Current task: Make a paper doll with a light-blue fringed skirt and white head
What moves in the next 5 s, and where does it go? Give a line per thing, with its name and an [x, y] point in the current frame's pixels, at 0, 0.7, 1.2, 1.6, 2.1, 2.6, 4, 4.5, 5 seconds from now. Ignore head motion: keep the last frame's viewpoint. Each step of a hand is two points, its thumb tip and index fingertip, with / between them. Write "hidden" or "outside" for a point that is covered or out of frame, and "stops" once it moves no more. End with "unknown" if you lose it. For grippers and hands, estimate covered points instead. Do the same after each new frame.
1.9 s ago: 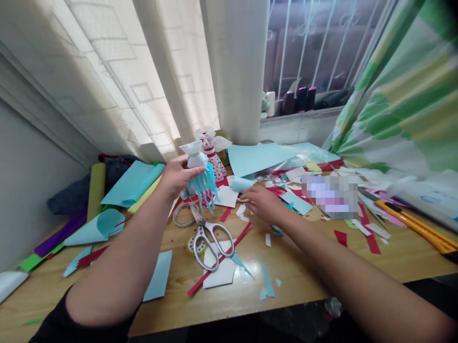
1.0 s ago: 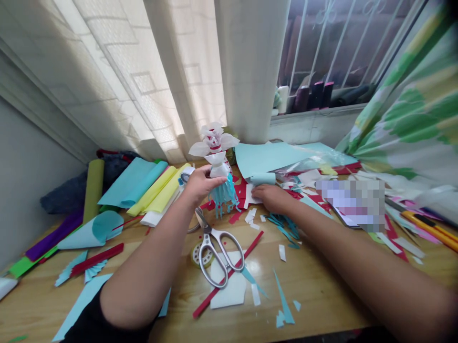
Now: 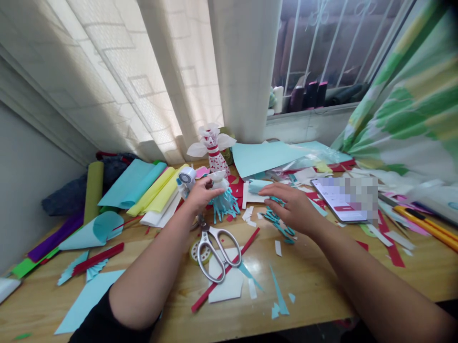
paper doll with light-blue fringed skirt: [223, 195] [212, 174] [221, 195] [222, 197] [221, 193] stops
light-blue rectangular paper sheet: [93, 299] [93, 299] [93, 299] [93, 299] [93, 299] [93, 299] [93, 299] [104, 319] outside
left hand: [227, 190]/[223, 180] [215, 173]/[212, 166] [224, 188]/[220, 181] [224, 193]/[220, 181] [242, 256]/[249, 231] [239, 263]/[245, 265] unknown
right hand: [267, 199]/[258, 196] [296, 216]/[285, 212] [295, 221]/[286, 217] [302, 211]/[293, 207] [290, 231]/[281, 215] [285, 229]/[277, 219] outside [264, 336]/outside outside/[244, 325]

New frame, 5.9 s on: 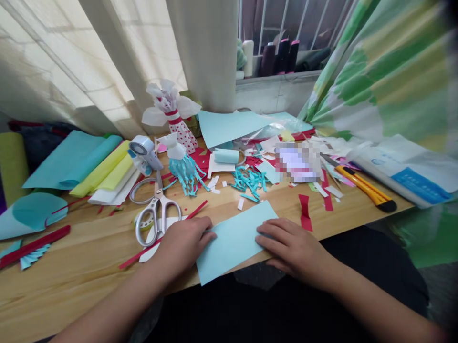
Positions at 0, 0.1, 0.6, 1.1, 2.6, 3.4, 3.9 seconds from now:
yellow utility knife: [365, 187] [365, 187] [365, 187] [365, 187] [365, 187] [359, 178] [362, 254]
left hand: [211, 233]/[208, 234] [213, 236]/[212, 229] [226, 269]/[230, 275] [222, 260]/[221, 270] [205, 262]/[204, 265] [267, 274]/[286, 249] [263, 260]/[282, 243]
right hand: [267, 260]/[257, 243] [266, 259]/[260, 245] [270, 258]/[264, 257] [266, 246]/[272, 250] [284, 259]/[277, 232] [364, 185]/[364, 180] [379, 274]/[353, 246]

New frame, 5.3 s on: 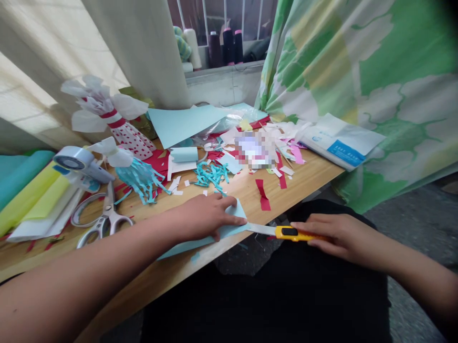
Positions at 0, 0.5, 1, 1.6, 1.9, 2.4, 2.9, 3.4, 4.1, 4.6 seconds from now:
yellow utility knife: [297, 233] [297, 235] [291, 239] [285, 242] [269, 248] [255, 255] [249, 265] [218, 285] [229, 293] [315, 172]
left hand: [221, 232]/[246, 223] [210, 233]/[240, 235] [191, 249]/[242, 235] [190, 247]/[245, 231] [190, 247]/[245, 231] [214, 237]/[246, 233] [220, 237]/[246, 231] [221, 238]/[248, 231] [212, 210]/[236, 198] [196, 244]/[193, 236]
right hand: [312, 240]/[289, 226] [312, 242]/[289, 228] [307, 248]/[284, 233] [301, 250]/[278, 236] [286, 255]/[265, 240] [275, 264]/[254, 248] [268, 273]/[247, 258] [238, 295]/[218, 273] [249, 302]/[224, 280] [312, 172]/[316, 164]

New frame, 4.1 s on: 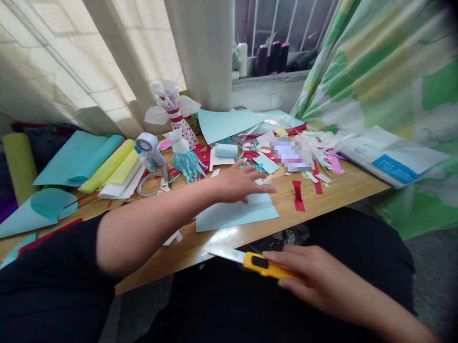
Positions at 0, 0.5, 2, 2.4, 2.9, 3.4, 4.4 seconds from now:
yellow utility knife: [268, 267] [357, 182] [342, 174] stops
narrow light-blue paper strip: hidden hidden [249, 222] [245, 219] [247, 198] [243, 197] hidden
thin tape roll with yellow core: [236, 152] [236, 152] [236, 152] [236, 152] [236, 152] [235, 150] [247, 189]
left hand: [250, 199]/[274, 192] [234, 225]/[230, 219] [244, 254]/[234, 235] [229, 230]/[226, 234] [219, 210]/[215, 221] [218, 213]/[216, 215] [221, 202]/[221, 183]
right hand: [285, 280]/[261, 258] [354, 182]/[358, 175] [253, 219]/[250, 219] [260, 208]/[261, 212] [275, 177]/[285, 187] [235, 157]/[235, 153] [268, 188]/[262, 194]

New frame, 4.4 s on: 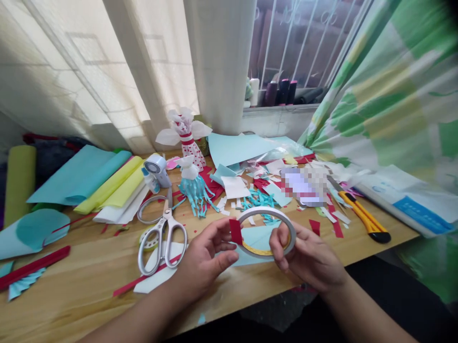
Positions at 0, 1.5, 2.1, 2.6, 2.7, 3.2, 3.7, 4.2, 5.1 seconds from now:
thin tape roll with yellow core: [265, 233] [222, 212] [224, 208] stops
white double-sided tape roll: [153, 209] [131, 206] [237, 234] [270, 240] [266, 234] [261, 227] [254, 228] [255, 229] [257, 232]
small red paper scrap: [235, 231] hidden [90, 237] stops
left hand: [237, 252]/[234, 223] [127, 220]/[131, 225] [236, 264]/[231, 267] [275, 264]/[276, 266] [265, 249]/[268, 255] [246, 221]/[249, 217] [242, 221]/[239, 207] [246, 222]/[241, 206] [248, 223]/[243, 210]
right hand: [294, 240]/[285, 245] [230, 225]/[226, 222] [266, 254]/[261, 222] [275, 224]/[270, 215] [272, 224]/[269, 208] [279, 243]/[284, 212] [276, 242]/[278, 235] [276, 244]/[277, 229] [279, 249]/[289, 238]

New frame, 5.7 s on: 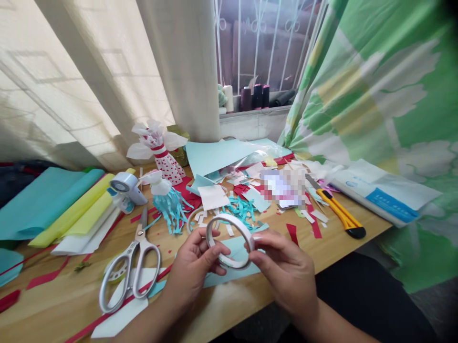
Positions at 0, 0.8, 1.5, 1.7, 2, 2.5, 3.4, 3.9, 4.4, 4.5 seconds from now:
narrow light-blue paper strip: hidden [231, 257] [233, 309] [237, 284] [232, 258] [231, 260] [246, 312] [254, 309] [241, 316] [243, 316]
white double-sided tape roll: [230, 241] [269, 237] outside outside [255, 316] [249, 300] [233, 292] [233, 283] [239, 293] [240, 292]
left hand: [224, 244]/[218, 235] [206, 280]/[201, 280] [191, 279]/[197, 267] [228, 270]/[217, 266] [236, 268]/[236, 259] [238, 270]/[234, 252] [232, 253]/[230, 248] [233, 245]/[227, 248] [229, 250]/[229, 259] [228, 251]/[229, 259]
right hand: [249, 254]/[253, 241] [285, 244]/[285, 243] [319, 322]/[323, 323] [258, 317]/[263, 314] [237, 280]/[243, 280] [241, 257]/[242, 261] [234, 252]/[235, 257] [234, 254]/[237, 258] [230, 246]/[235, 255] [229, 246]/[236, 255]

